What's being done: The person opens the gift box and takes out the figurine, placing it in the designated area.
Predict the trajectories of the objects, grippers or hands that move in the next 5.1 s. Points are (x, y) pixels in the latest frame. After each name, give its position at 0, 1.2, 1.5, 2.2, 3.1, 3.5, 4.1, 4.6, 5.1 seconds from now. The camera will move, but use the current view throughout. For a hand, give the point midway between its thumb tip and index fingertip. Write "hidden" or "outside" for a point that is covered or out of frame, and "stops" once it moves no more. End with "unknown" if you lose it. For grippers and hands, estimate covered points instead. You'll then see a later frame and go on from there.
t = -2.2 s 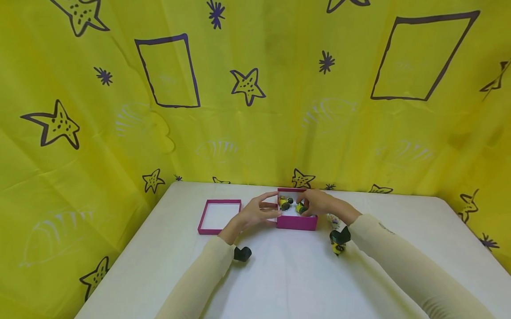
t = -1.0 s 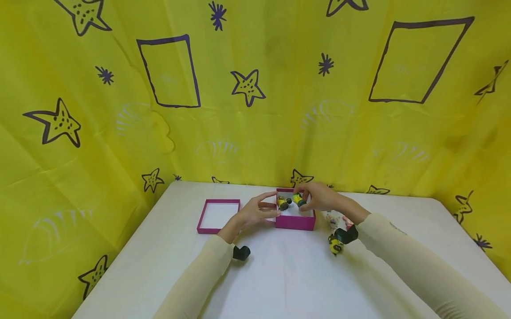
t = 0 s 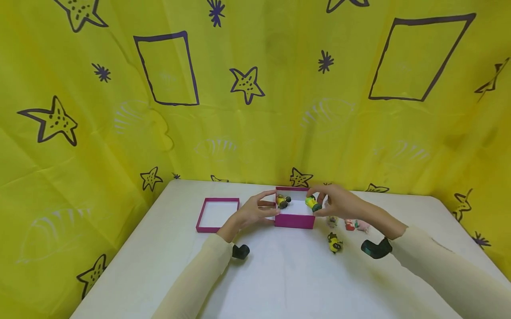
yellow and green minion figurine: (313, 204) (352, 231) (353, 238) (351, 239) (350, 241) (350, 241) (348, 246) stops
right hand: (314, 207) (354, 236) (354, 240) (353, 243) (349, 244) (349, 245) (351, 241) (350, 229) (339, 216)

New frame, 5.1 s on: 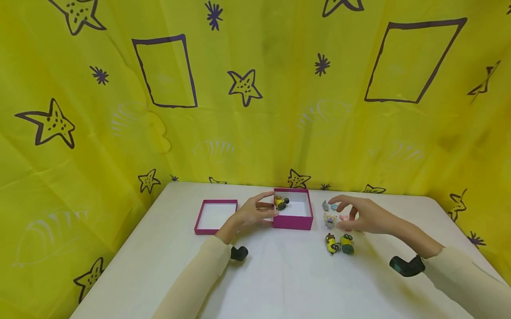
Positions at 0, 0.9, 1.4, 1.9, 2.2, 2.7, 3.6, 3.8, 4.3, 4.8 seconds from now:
right hand: (336, 216) (299, 198) (288, 202) (284, 204) (283, 207) (283, 208) (284, 208) (285, 207) (288, 204) (289, 202)

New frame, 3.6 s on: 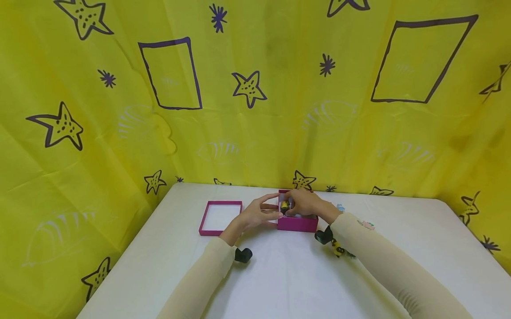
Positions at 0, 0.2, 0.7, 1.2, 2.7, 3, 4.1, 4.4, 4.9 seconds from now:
yellow and dark brown minion figurine: (286, 206) (287, 205) (288, 204) (290, 200) (305, 200) (314, 203) (363, 226) (368, 234) (370, 243)
right hand: (289, 210) (289, 208) (293, 206) (294, 204) (310, 204) (320, 207) (368, 230) (374, 237) (376, 245)

